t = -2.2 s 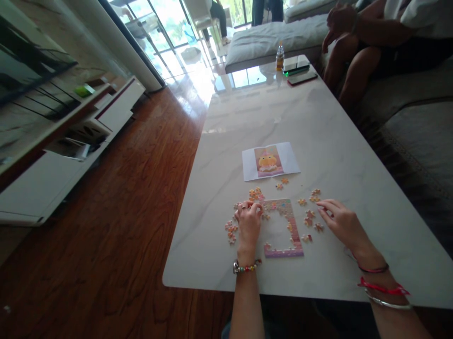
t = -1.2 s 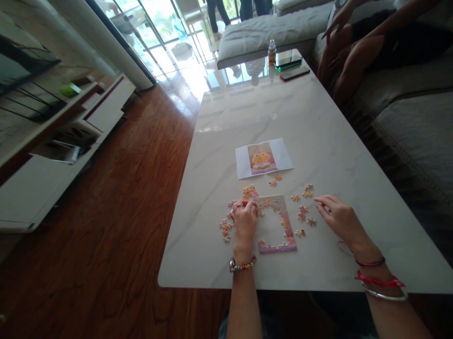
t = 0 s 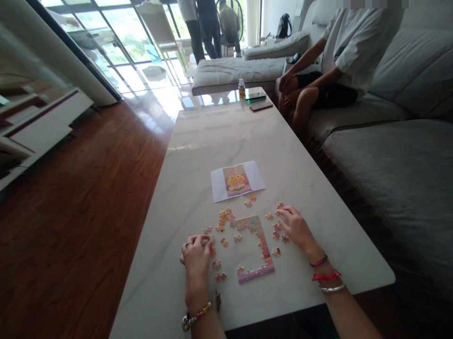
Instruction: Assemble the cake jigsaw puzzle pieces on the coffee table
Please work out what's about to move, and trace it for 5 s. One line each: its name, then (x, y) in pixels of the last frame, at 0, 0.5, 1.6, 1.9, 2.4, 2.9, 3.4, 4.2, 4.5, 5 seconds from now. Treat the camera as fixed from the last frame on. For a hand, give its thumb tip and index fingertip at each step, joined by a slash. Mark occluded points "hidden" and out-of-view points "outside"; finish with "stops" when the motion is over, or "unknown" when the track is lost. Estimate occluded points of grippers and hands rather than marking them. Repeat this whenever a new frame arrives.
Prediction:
small pink jigsaw piece: hidden hidden (206, 224) (234, 230) (254, 224) (242, 235) (238, 236) (185, 249) (187, 250) (185, 246)
left hand: (208, 241)/(209, 240) (199, 237)/(201, 234) (201, 235)/(204, 230) (225, 234)/(230, 230) (231, 234)/(235, 231) (240, 235)/(242, 234) (239, 235)/(241, 236) (184, 250)/(186, 250) (185, 253)/(188, 251) (185, 247)/(188, 244)
right hand: (281, 219)/(275, 212) (270, 217)/(267, 214) (209, 228)/(208, 224) (237, 229)/(238, 227) (255, 223)/(255, 222) (246, 239)/(243, 234) (240, 239)/(242, 238) (241, 243)/(239, 245) (239, 240)/(236, 244) (237, 239)/(234, 243)

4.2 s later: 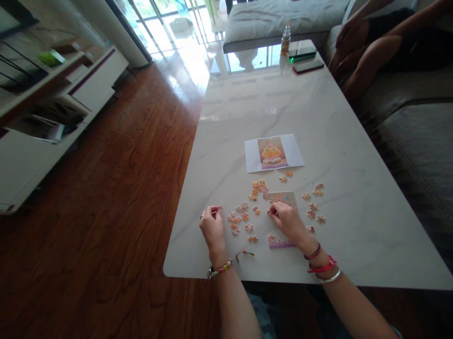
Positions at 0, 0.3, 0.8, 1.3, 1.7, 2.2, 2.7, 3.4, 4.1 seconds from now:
pastel jigsaw edge piece: (244, 206) (244, 206) (244, 206) (244, 206) (244, 206) (250, 207) (265, 197) (265, 199) (268, 200)
left hand: (219, 209)/(220, 210) (220, 211)/(222, 211) (221, 206)/(223, 205) (233, 207)/(235, 203) (230, 213)/(232, 209) (241, 212)/(241, 209) (239, 211)/(238, 206) (252, 204)/(254, 201) (260, 205)/(264, 203)
right hand: (273, 214)/(271, 215) (271, 210)/(267, 213) (268, 209)/(265, 212) (269, 207)/(263, 208) (253, 218)/(248, 214) (251, 209)/(250, 207) (270, 205)/(268, 202) (266, 204)/(266, 206) (271, 206)/(271, 210)

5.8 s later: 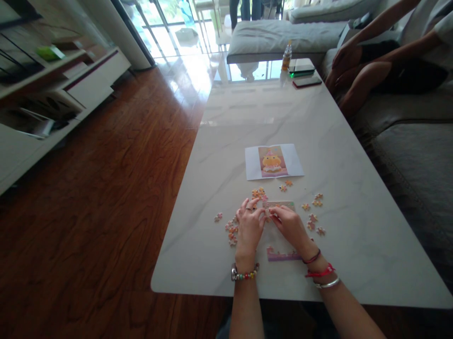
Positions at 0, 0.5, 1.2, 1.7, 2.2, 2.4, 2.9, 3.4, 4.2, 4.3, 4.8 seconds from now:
pale grey-pink jigsaw piece: (268, 218) (268, 218) (268, 218) (268, 218) (268, 218) (268, 218) (268, 218) (268, 218) (268, 218) (268, 218) (258, 236)
left hand: (265, 217)/(268, 214) (263, 214)/(264, 211) (264, 214)/(267, 206) (265, 214)/(266, 210) (265, 215)/(266, 213) (263, 214)/(267, 213) (259, 219)/(261, 215) (264, 223)/(266, 219) (217, 225)/(217, 221) (220, 226)/(220, 221) (220, 221)/(220, 219)
right hand: (273, 216)/(269, 216) (279, 212)/(273, 207) (272, 214)/(270, 212) (272, 212)/(270, 209) (270, 217)/(268, 217) (270, 217)/(266, 214) (278, 209)/(276, 206) (285, 209)/(283, 207) (261, 235)/(259, 234) (262, 233)/(260, 233) (261, 237)/(260, 238)

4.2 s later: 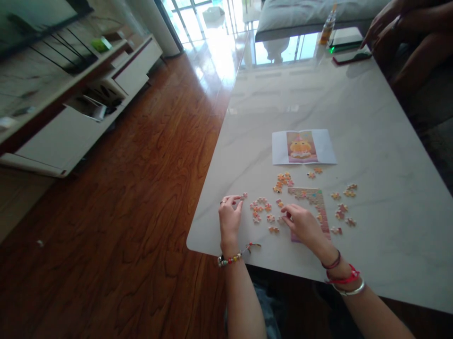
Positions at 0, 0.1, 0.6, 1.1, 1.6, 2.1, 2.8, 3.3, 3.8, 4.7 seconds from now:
pale grey-pink jigsaw piece: (281, 219) (281, 219) (282, 216) (328, 191) (340, 178) (368, 195) (327, 216) (314, 192) hidden hidden
left hand: (242, 202)/(243, 198) (245, 203)/(246, 199) (245, 199)/(245, 197) (332, 196)/(326, 198) (344, 180)/(336, 177) (366, 198)/(365, 195) (327, 219)/(327, 216) (314, 198)/(314, 191) (262, 209)/(261, 203) (263, 209)/(265, 204)
right hand: (285, 216)/(282, 215) (286, 214)/(284, 214) (285, 217)/(284, 218) (327, 199)/(323, 191) (390, 177)/(381, 174) (367, 202)/(359, 195) (362, 217)/(355, 215) (380, 199)/(369, 199) (325, 209)/(321, 209) (297, 205)/(296, 204)

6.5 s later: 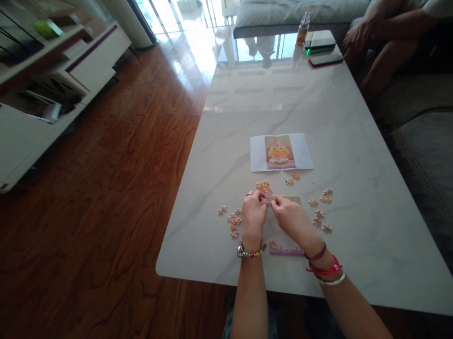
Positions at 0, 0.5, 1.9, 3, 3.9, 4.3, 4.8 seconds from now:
left hand: (265, 202)/(266, 200) (268, 204)/(266, 199) (262, 197)/(262, 196) (275, 170)/(276, 160) (270, 170)/(271, 161) (270, 209)/(271, 199) (267, 220)/(268, 210)
right hand: (275, 208)/(272, 209) (282, 212)/(272, 203) (294, 206)/(285, 198) (324, 162)/(314, 159) (323, 163)/(313, 160) (320, 192)/(311, 189) (314, 201)/(307, 198)

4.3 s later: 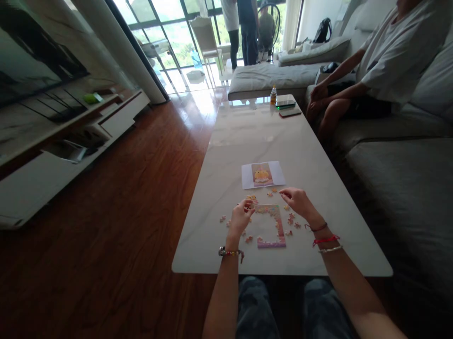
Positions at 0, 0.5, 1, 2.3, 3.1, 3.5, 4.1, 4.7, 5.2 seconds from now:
left hand: (254, 209)/(254, 203) (253, 219)/(254, 213) (252, 220)/(254, 213) (250, 220)/(252, 213) (250, 220)/(249, 217) (256, 212)/(254, 210) (259, 211)/(256, 212) stops
right hand: (282, 195)/(278, 194) (281, 202)/(278, 201) (282, 203)/(279, 202) (280, 201)/(276, 201) (258, 211)/(256, 212) (261, 210)/(258, 211) stops

